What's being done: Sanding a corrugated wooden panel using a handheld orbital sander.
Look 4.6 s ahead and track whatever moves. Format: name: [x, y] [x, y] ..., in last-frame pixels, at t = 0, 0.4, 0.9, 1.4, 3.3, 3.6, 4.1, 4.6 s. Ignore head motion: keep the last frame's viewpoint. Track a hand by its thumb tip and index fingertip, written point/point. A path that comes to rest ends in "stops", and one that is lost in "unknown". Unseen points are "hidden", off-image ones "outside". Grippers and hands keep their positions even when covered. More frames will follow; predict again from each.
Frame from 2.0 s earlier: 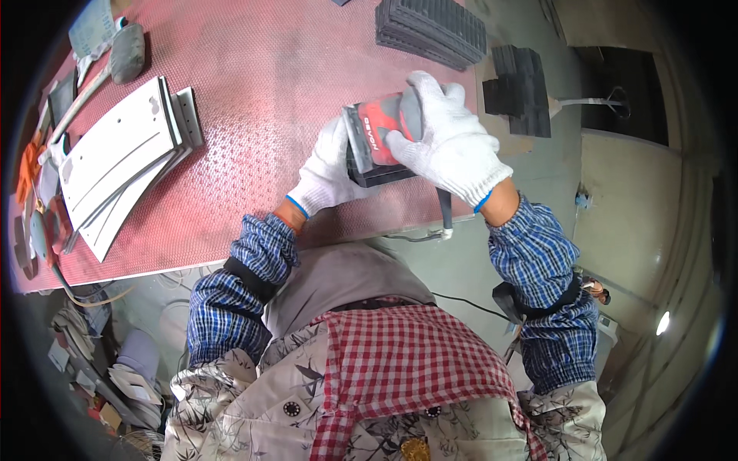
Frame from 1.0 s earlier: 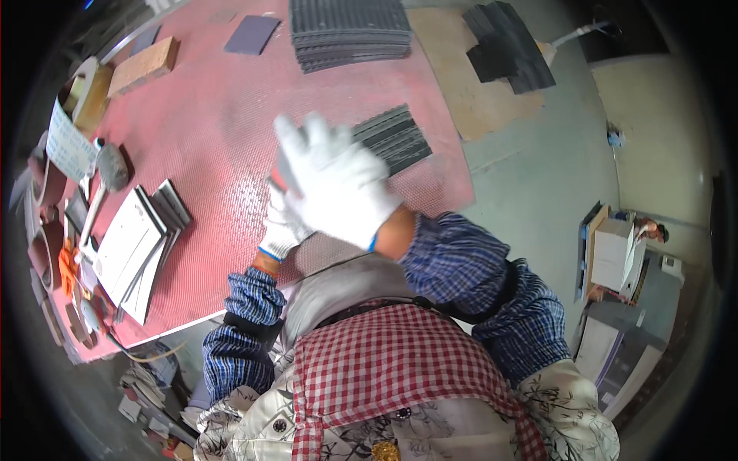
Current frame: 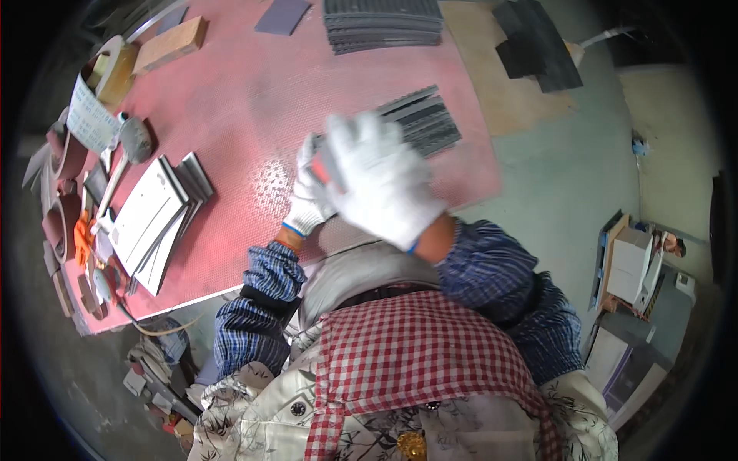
red and gray orbital sander: [329, 167] [374, 153] [465, 114] [446, 123] [458, 109] [409, 112] [432, 127] [418, 127]
stack of dark-edged white panels: [400, 130] [351, 154] [378, 139] [384, 136] [385, 135] [373, 143] [380, 138] [373, 141]
left hand: [350, 196]/[317, 140] [354, 199]/[305, 138] [350, 204]/[298, 130] [370, 186]/[347, 112] stops
right hand: [341, 183]/[340, 124] [379, 160]/[393, 110] [470, 113]/[487, 71] [449, 126]/[469, 78] [461, 108]/[478, 65] [414, 109]/[419, 64] [440, 132]/[441, 87] [427, 129]/[427, 83]

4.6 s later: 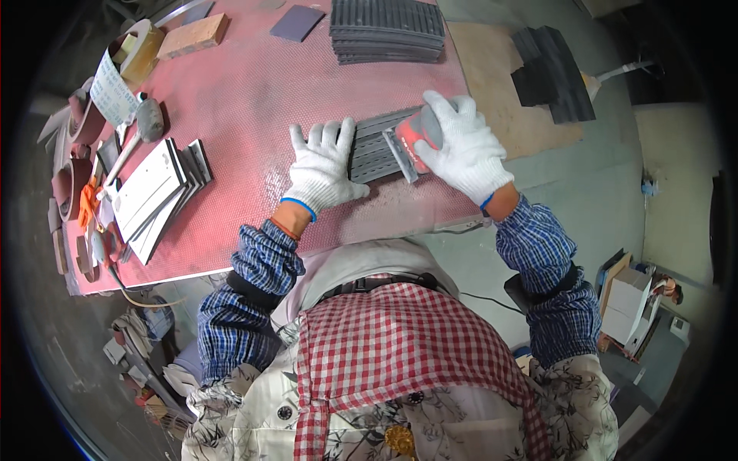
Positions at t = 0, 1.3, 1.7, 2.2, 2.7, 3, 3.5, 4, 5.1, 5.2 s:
red and gray orbital sander: [415, 141] [401, 105] [305, 133] [410, 126] [323, 136] [319, 156] [422, 138] [328, 156] [358, 157] [344, 160]
stack of dark-edged white panels: [371, 150] [375, 153] [351, 173] [369, 150] [352, 172] [411, 132] [371, 150] [331, 160] [351, 158] [350, 146]
left hand: [360, 191]/[345, 121] [346, 200]/[307, 134] [351, 201]/[315, 136] [347, 198]/[309, 136] [349, 196]/[311, 135] [338, 194]/[320, 137] [346, 197]/[307, 136] [346, 195]/[307, 137] [359, 197]/[320, 135] [361, 198]/[320, 135]
right hand: [424, 143]/[430, 98] [403, 98]/[425, 59] [307, 131]/[317, 89] [413, 123]/[434, 79] [328, 138]/[336, 86] [324, 165]/[328, 114] [423, 138]/[445, 93] [337, 166]/[339, 120] [365, 158]/[374, 114] [353, 166]/[360, 118]

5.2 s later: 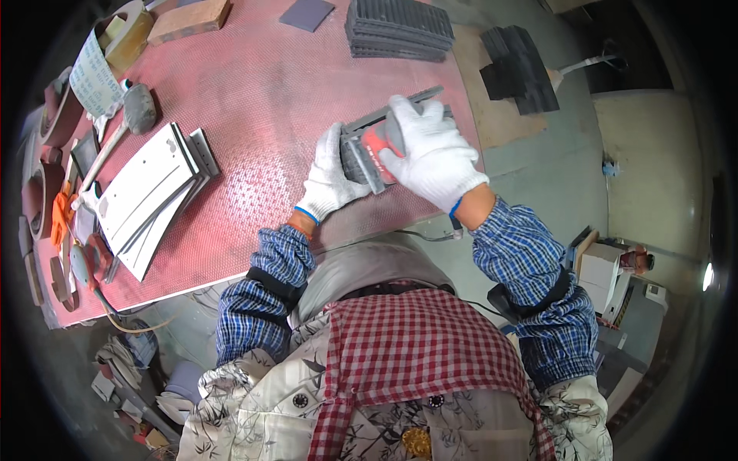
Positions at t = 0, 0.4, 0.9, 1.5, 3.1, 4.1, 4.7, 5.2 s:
red and gray orbital sander: [382, 148] [400, 143] [484, 134] [491, 154] [490, 144] [427, 145] [432, 144] [441, 146]
stack of dark-edged white panels: [367, 137] [371, 145] [399, 134] [407, 137] [395, 144] [356, 178] stops
left hand: [376, 189]/[337, 126] [376, 188]/[337, 125] [368, 187]/[330, 119] [373, 183]/[370, 107] [352, 201]/[350, 117] [321, 239]/[302, 167] [327, 241]/[287, 171] [331, 239]/[273, 179]
right hand: [391, 153]/[398, 108] [407, 147]/[419, 105] [484, 126]/[505, 101] [496, 157]/[526, 127] [496, 147]/[507, 118] [431, 151]/[440, 117] [434, 149]/[439, 110] [446, 166]/[437, 115]

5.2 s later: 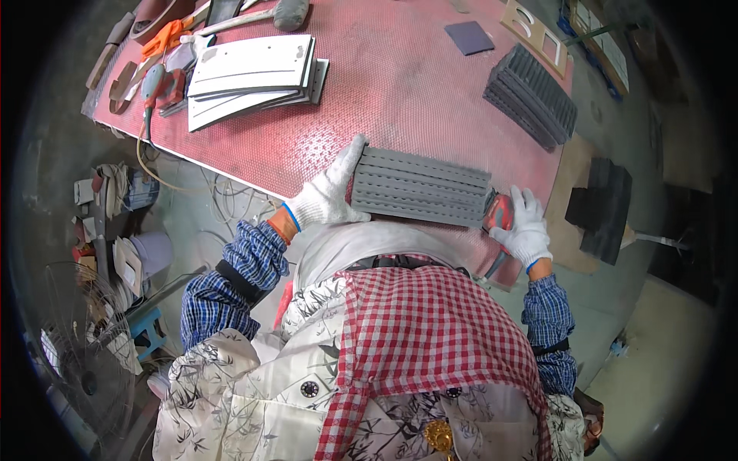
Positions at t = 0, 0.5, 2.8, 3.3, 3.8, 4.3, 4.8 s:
stack of dark-edged white panels: [420, 188] [419, 190] [423, 177] [411, 153] [401, 132] stops
left hand: [365, 219]/[359, 137] [367, 227]/[352, 140] [362, 222]/[340, 146] unknown
right hand: [495, 234]/[516, 187] [477, 223]/[493, 170] [466, 216]/[482, 172] unknown

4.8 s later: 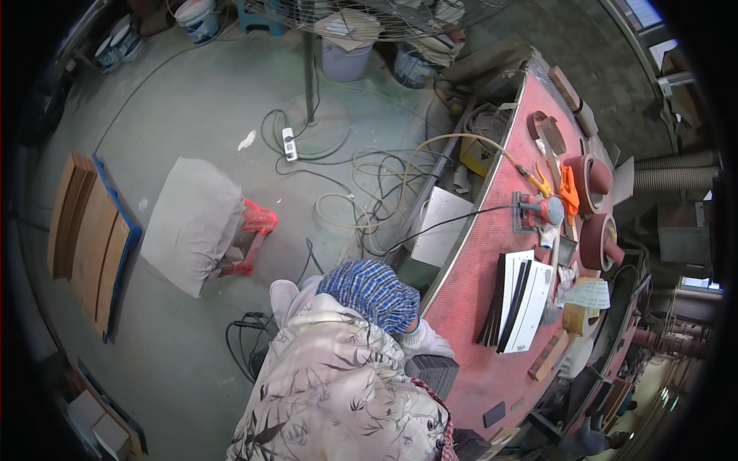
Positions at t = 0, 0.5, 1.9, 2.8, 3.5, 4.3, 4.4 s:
stack of dark-edged white panels: [434, 373] [430, 373] [403, 387] [398, 392] [403, 389] [393, 393] [397, 393]
right hand: [419, 385]/[451, 373] [414, 388]/[446, 376] [380, 428]/[372, 405] [402, 432]/[380, 411] [381, 424]/[387, 424] [359, 420]/[380, 436] [361, 418]/[384, 436]

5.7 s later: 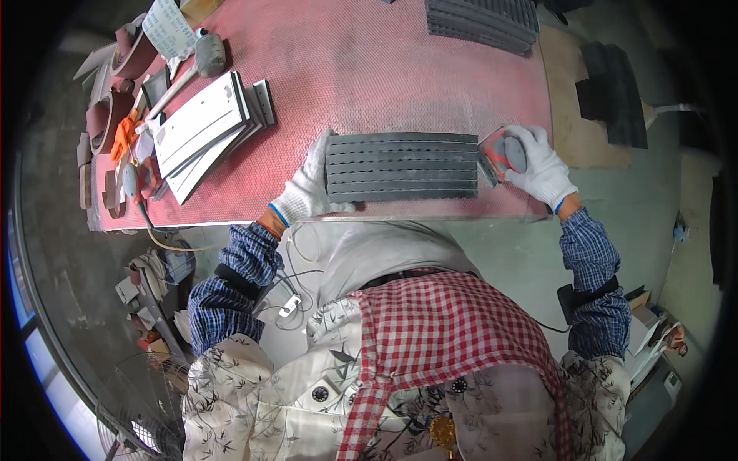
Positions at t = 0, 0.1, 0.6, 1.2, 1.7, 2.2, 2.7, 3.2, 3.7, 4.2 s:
red and gray orbital sander: [504, 154] [512, 164] [525, 193] [368, 161] [358, 156] [363, 146] [350, 134] [386, 154] [430, 177] [378, 150]
stack of dark-edged white panels: [402, 167] [405, 168] [412, 167] [479, 166] [473, 165] [372, 196] [374, 192] [370, 181] [400, 171] [376, 183]
left hand: [351, 214]/[328, 132] [351, 217]/[329, 131] [362, 215]/[348, 130] [368, 209]/[356, 130] [368, 216]/[365, 131] [360, 221]/[372, 131] [364, 221]/[368, 129] [369, 210]/[357, 131] stops
right hand: [510, 175]/[514, 130] [519, 182]/[534, 140] [530, 204]/[577, 168] [367, 173]/[399, 113] [359, 164]/[391, 105] [359, 158]/[396, 100] [344, 144]/[377, 86] [381, 162]/[420, 109] [428, 191]/[479, 142] [378, 159]/[418, 106]

